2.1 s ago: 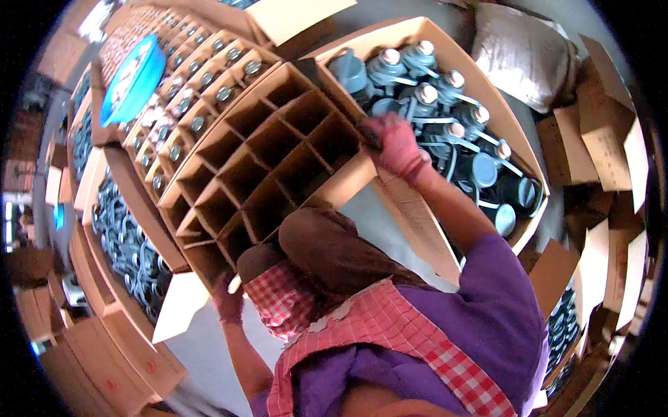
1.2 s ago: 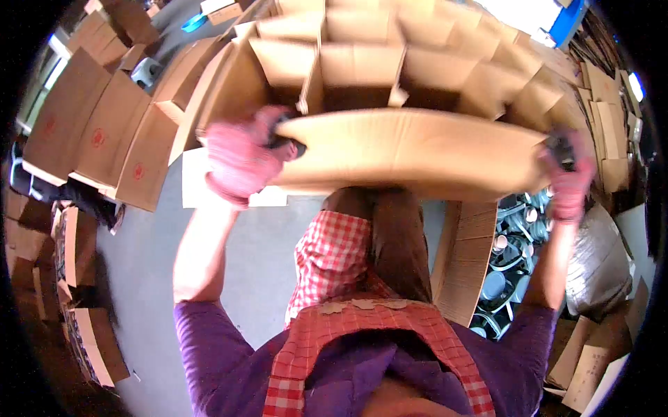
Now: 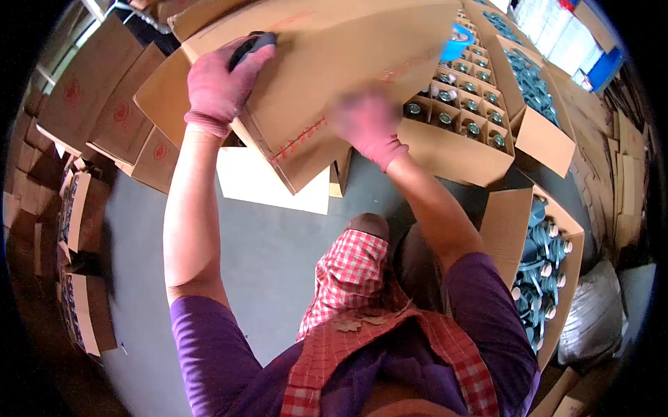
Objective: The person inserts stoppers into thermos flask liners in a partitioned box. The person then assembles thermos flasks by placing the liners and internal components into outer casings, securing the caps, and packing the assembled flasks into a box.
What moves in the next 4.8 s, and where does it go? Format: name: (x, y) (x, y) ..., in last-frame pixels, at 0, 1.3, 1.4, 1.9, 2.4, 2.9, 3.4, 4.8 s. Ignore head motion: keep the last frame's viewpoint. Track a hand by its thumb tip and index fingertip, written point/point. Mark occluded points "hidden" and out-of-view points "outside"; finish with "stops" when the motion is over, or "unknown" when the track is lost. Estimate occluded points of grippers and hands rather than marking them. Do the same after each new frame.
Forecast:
cardboard box with empty partitions: (313, 83) (328, 90) (320, 78) (365, 49) (404, 88) (428, 91) (374, 108) hidden
white sheet: hidden (396, 53) (396, 53) (369, 92) (514, 231) (574, 398) hidden hidden
left hand: (269, 45)/(255, 37) (236, 41)/(232, 43) (219, 16)/(216, 30) (269, 19)/(278, 18) (351, 23)/(328, 20) (376, 139)/(379, 116) (327, 148)/(316, 132) unknown
right hand: (337, 125)/(342, 109) (364, 90)/(358, 87) (366, 124)/(351, 114) (371, 32)/(375, 26) (547, 286)/(551, 280) outside outside (629, 261)/(629, 245)

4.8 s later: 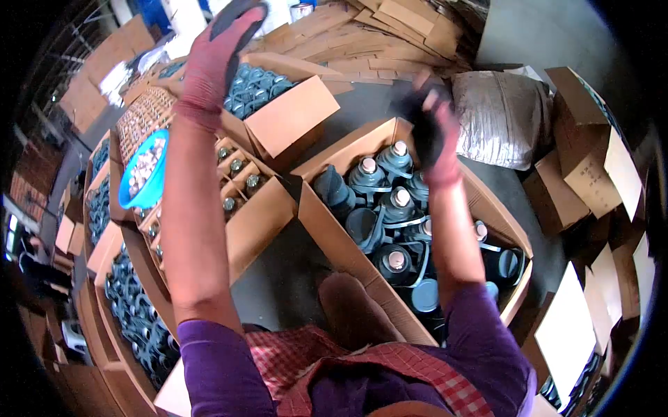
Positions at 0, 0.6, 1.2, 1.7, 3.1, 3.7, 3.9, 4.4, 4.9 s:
cardboard box of empty flask casings: (136, 308) (137, 333) (148, 307) (134, 304) (142, 311) stops
small white stopper: hidden hidden hidden hidden (164, 235) (162, 251) (166, 273) hidden hidden
small white stopper: hidden hidden hidden hidden (193, 198) (185, 211) (187, 210) (192, 208) (192, 208)
left hand: (250, 16)/(251, 4) (183, 354)/(173, 351) (183, 334)/(180, 334) (178, 333)/(176, 335) (170, 237)/(167, 233) (165, 251)/(156, 241) (170, 272)/(159, 269) (179, 269)/(162, 259) (178, 265)/(164, 255)
right hand: (440, 104)/(419, 89) (349, 327)/(348, 323) (265, 272)/(269, 272) (271, 254)/(275, 256) (198, 196)/(191, 194) (182, 214)/(189, 206) (185, 212)/(193, 204) (161, 192)/(168, 186) (164, 189)/(166, 183)

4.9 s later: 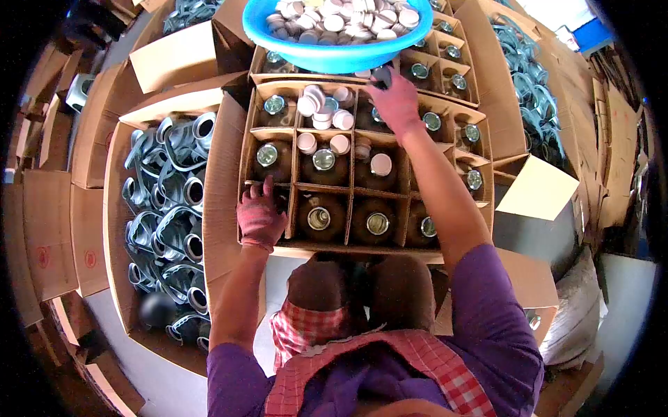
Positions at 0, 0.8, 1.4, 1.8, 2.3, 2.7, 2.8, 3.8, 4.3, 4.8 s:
small white stopper: (378, 81) (434, 118) stops
small white stopper: hidden hidden hidden hidden (401, 107) (433, 170) stops
small white stopper: (339, 144) (339, 144) (339, 144) (339, 144) (339, 144) (339, 144) (339, 144) (336, 144) (373, 219) (375, 222)
small white stopper: (307, 142) (307, 142) (307, 142) (307, 142) (307, 142) (307, 142) (307, 142) hidden hidden (316, 226)
left hand: (281, 210)/(268, 174) (320, 126)/(322, 111) (317, 95)/(323, 85) (319, 94)/(320, 92) (253, 164)/(256, 138) (261, 162)/(266, 142) (257, 161)/(264, 141) (306, 150)/(314, 139) (304, 153)/(309, 140) (309, 234)/(319, 205)
right hand: (366, 86)/(377, 79) (434, 125)/(439, 106) (418, 114)/(428, 109) (343, 93)/(340, 84) (402, 118)/(417, 101) (429, 177)/(441, 157) (423, 174)/(433, 155) (345, 151)/(340, 135) (385, 233)/(364, 218) (371, 238)/(357, 221)

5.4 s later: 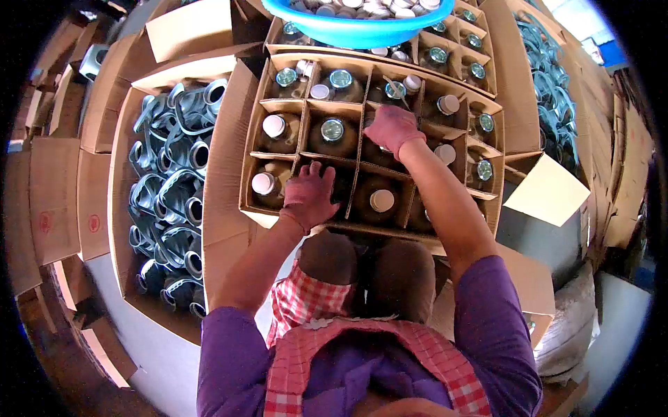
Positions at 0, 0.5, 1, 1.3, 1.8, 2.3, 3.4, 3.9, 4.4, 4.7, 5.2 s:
small white stopper: (372, 127) (372, 128) (337, 127) (335, 128) stops
small white stopper: (320, 92) (325, 81) (326, 75) (331, 76) (339, 78) stops
small white stopper: hidden hidden hidden hidden hidden hidden (452, 147) (446, 174) (439, 198) (435, 211) (435, 211)
left hand: (336, 205)/(328, 171) (331, 85)/(324, 75) (339, 82)/(325, 61) (356, 83)/(340, 68) (367, 2)/outside unknown
right hand: (366, 127)/(380, 126) (362, 140)/(380, 116) (335, 143)/(339, 110) (320, 147)/(324, 127) outside unknown

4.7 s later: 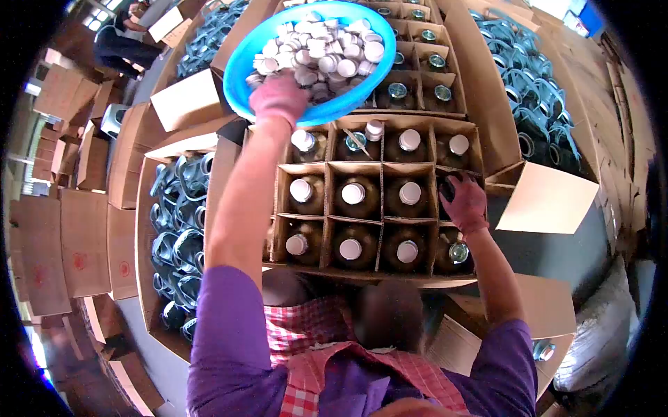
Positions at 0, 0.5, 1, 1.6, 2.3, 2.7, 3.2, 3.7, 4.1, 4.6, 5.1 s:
blue-grey flask casing: hidden hidden hidden (203, 352) (126, 373) (203, 378) (223, 367) (195, 367) (204, 368) (234, 338) (237, 352)
round blue-grey base cap: hidden hidden hidden hidden (176, 308) (155, 289) (190, 322) (173, 332) (158, 305) (178, 260) (116, 254)
silver glass flask liner: (300, 242) (300, 242) (300, 242) (300, 242) (300, 242) hidden hidden hidden hidden (268, 255) (98, 341)
small white stopper: hidden (391, 190) hidden hidden (455, 257) stops
left hand: (306, 89)/(293, 77) (369, 214)/(390, 167) (253, 312)/(235, 284) (208, 361)/(199, 342) outside/(110, 414) outside/(234, 407) (140, 304)/(157, 273) (149, 350)/(139, 319) (152, 318)/(137, 286) (164, 279)/(182, 260) (132, 245)/(146, 216)
right hand: (440, 194)/(450, 178) (420, 222)/(431, 193) (442, 254)/(453, 238) (433, 248)/(449, 226) (177, 319)/(177, 300) (135, 308)/(162, 253) (196, 341)/(193, 295) (170, 326)/(156, 282) (190, 260)/(200, 245) (278, 251)/(260, 219) (123, 366)/(98, 333)

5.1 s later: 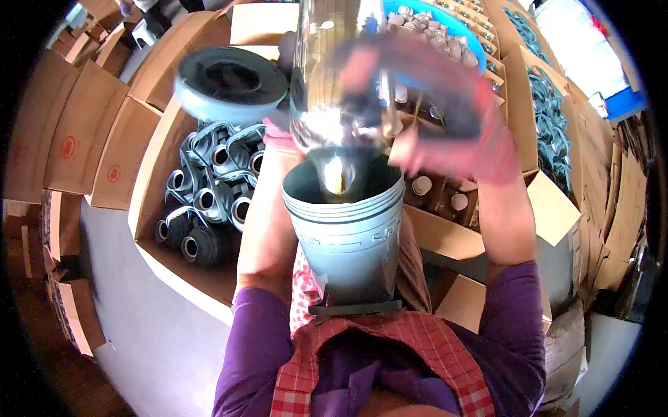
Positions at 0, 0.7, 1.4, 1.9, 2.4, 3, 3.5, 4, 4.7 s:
blue-grey flask casing: (348, 238) (367, 237) (377, 235) (378, 246) (377, 236) (376, 242) (353, 247) (366, 285) (299, 246)
round blue-grey base cap: (232, 83) (272, 104) (381, 172) (375, 181) (372, 173) (376, 182) (351, 181) (377, 258) (257, 153)
silver glass flask liner: (339, 89) (360, 197) hidden hidden hidden hidden hidden hidden hidden
left hand: (283, 77)/(310, 64) (229, 121)/(234, 96) (352, 224)/(356, 181) (379, 229)/(387, 169) (387, 237)/(371, 164) (374, 236)/(374, 161) (296, 188)/(324, 164) (364, 202)/(387, 178) (273, 291)/(268, 278)
right hand: (420, 130)/(374, 77) (382, 188)/(364, 161) (445, 182)/(414, 151) (399, 178)/(401, 157) (430, 127)/(365, 125) (413, 176)/(405, 155) (419, 168)/(374, 145) (405, 264)/(355, 232) (241, 191)/(235, 133)

